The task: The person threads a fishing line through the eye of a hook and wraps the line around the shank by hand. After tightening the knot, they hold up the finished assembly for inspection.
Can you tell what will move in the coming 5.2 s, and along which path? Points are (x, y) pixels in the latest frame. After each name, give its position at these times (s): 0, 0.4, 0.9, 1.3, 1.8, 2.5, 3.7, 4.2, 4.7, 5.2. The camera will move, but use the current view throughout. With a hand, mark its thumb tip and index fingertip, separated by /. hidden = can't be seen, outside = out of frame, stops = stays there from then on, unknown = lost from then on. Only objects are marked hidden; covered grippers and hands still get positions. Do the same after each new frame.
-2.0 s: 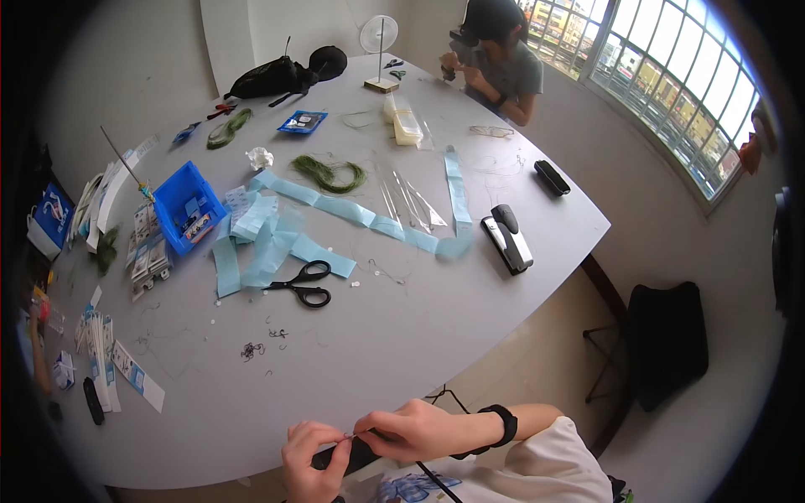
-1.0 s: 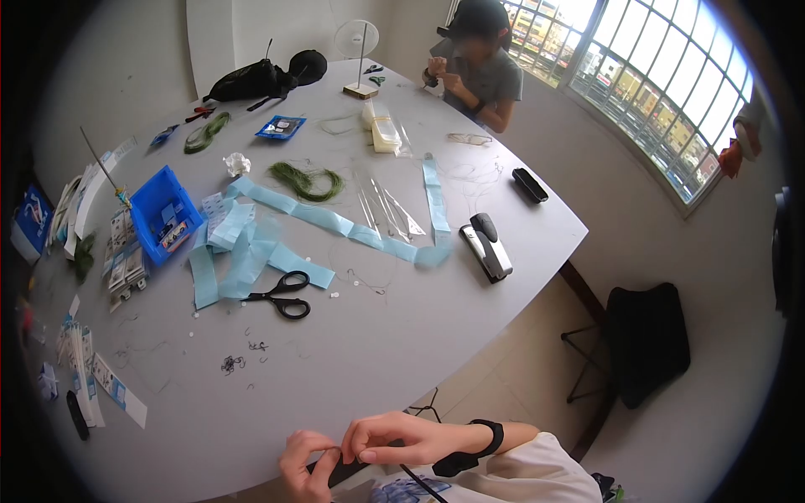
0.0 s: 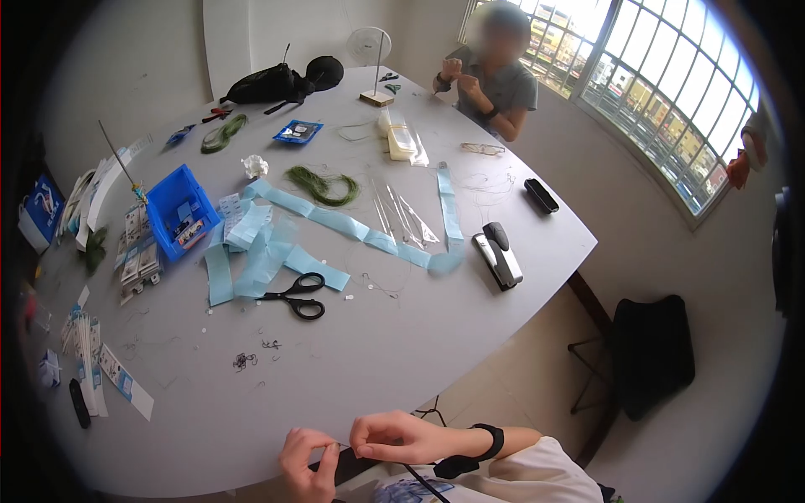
small fishing hook with thin green line: (342, 445) (332, 440) (329, 440) (328, 441) (326, 440) (319, 434) (317, 431) (320, 436) stops
left hand: (331, 448)/(331, 447) (325, 445)/(324, 443) (320, 447)/(318, 445) stops
right hand: (363, 452)/(362, 453) (350, 449)/(350, 450) (346, 444)/(350, 442) (345, 448)/(347, 447) (345, 449)/(347, 446) (338, 441)/(326, 430) (341, 437)/(335, 433) (345, 438)/(336, 436) (338, 446)/(331, 438) (337, 445)/(336, 442)

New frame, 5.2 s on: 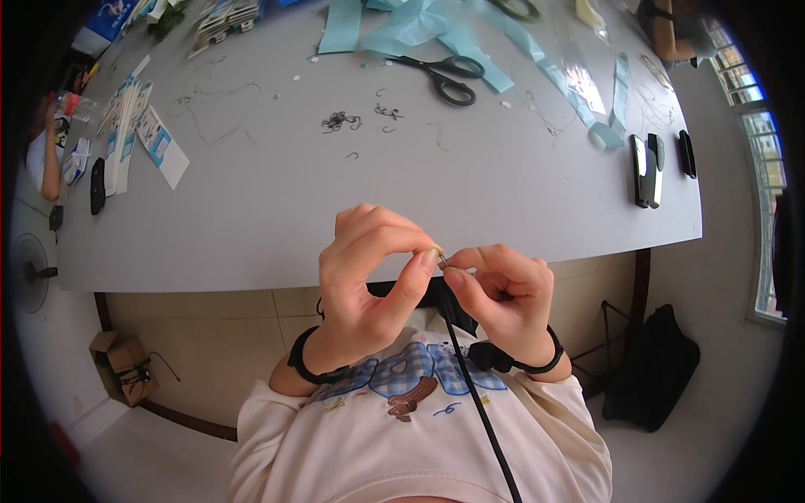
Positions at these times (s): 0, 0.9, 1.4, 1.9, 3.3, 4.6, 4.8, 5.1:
small fishing hook with thin green line: (441, 259) (462, 259) (454, 258) (442, 249) (464, 250) (391, 198) (366, 192) (396, 223)
left hand: (421, 254)/(425, 251) (426, 267)/(457, 250) (429, 265)/(444, 249) (427, 252)/(422, 253) (450, 251)/(445, 247) (373, 200)/(373, 199) (336, 198)/(336, 198) (372, 224)/(369, 222)
right hand: (447, 275)/(450, 270) (465, 271)/(464, 263) (466, 268)/(466, 261) (459, 265)/(460, 249) (530, 220)/(607, 166) (520, 239)/(515, 236) (624, 200)/(612, 189) (622, 223)/(636, 196)

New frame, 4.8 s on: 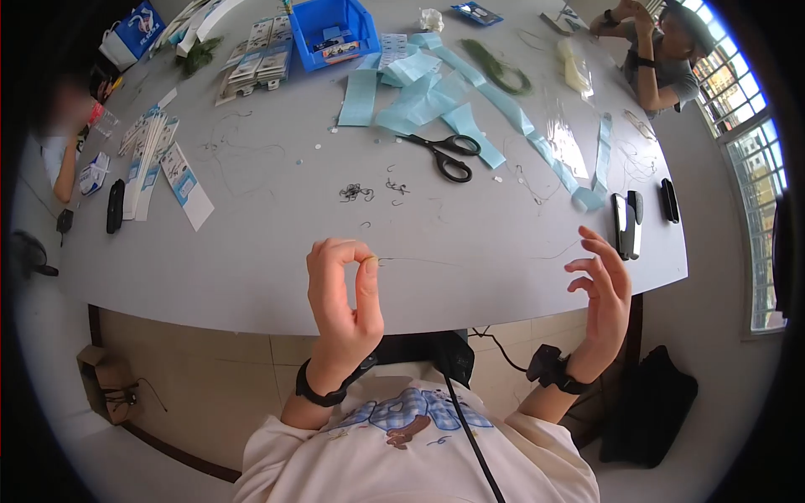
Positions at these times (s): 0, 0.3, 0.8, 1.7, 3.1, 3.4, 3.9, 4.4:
small fishing hook with thin green line: (384, 260) (407, 287) (426, 318) (430, 321) (437, 336) (442, 344) (440, 348) (439, 353)
left hand: (359, 264)/(359, 263) (388, 287)/(386, 285) (414, 316)/(410, 316) (412, 323)/(415, 321) (411, 338)/(411, 334) (412, 337)/(413, 338) (417, 343)/(412, 347) (413, 346)/(419, 357)
right hand: (597, 259)/(587, 250) (587, 281)/(600, 258) (443, 324)/(440, 318) (449, 327)/(445, 321) (453, 336)/(447, 331) (455, 340)/(451, 334) (450, 351)/(450, 340) (445, 355)/(449, 351)

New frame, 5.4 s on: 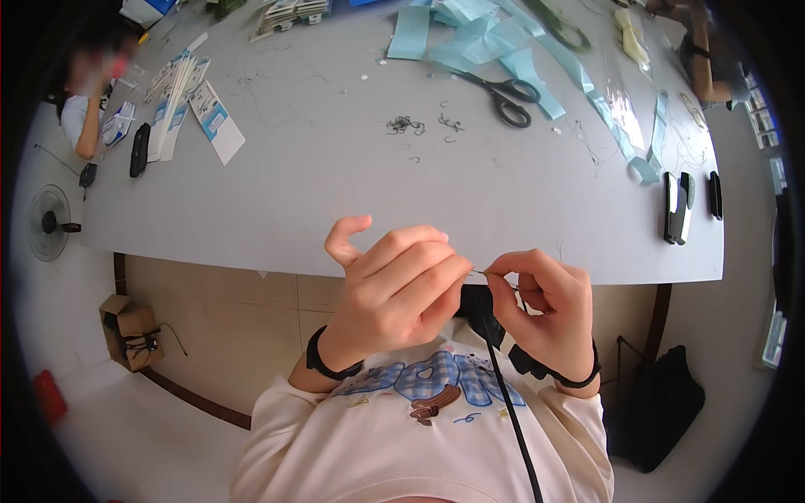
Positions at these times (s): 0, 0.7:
small fishing hook with thin green line: (482, 272) (311, 115)
left hand: (445, 269)/(456, 269) (284, 222)/(276, 201)
right hand: (497, 290)/(498, 274) (312, 93)/(321, 95)

